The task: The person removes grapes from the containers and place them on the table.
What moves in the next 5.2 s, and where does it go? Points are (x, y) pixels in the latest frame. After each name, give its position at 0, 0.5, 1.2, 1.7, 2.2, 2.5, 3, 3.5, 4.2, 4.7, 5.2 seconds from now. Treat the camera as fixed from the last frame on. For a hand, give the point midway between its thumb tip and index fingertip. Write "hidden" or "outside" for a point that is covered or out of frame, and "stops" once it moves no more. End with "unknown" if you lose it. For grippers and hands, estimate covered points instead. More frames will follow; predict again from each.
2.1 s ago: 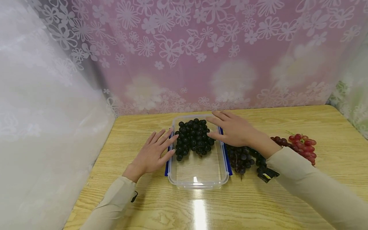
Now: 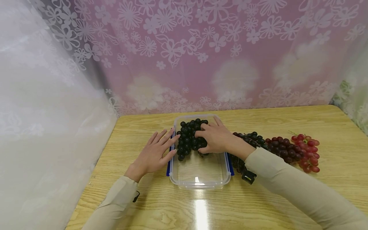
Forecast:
bunch of black grapes: (195, 137) (195, 137) (195, 137) (195, 137) (195, 136) (195, 135) (199, 132) (214, 123) (236, 109) (250, 98) (294, 107)
right hand: (200, 144) (200, 144) (201, 143) (202, 142) (202, 139) (202, 136) (206, 129) (218, 118) (244, 99) (263, 86) (292, 85)

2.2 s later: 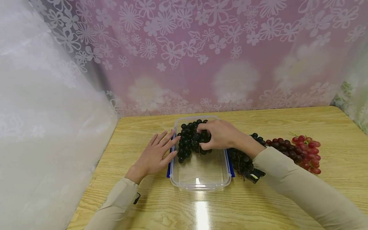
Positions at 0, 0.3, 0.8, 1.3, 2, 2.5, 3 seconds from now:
bunch of black grapes: (195, 137) (196, 136) (199, 134) (214, 124) (236, 110) (250, 99) (294, 108)
right hand: (202, 140) (203, 137) (206, 130) (218, 119) (244, 100) (263, 88) (292, 87)

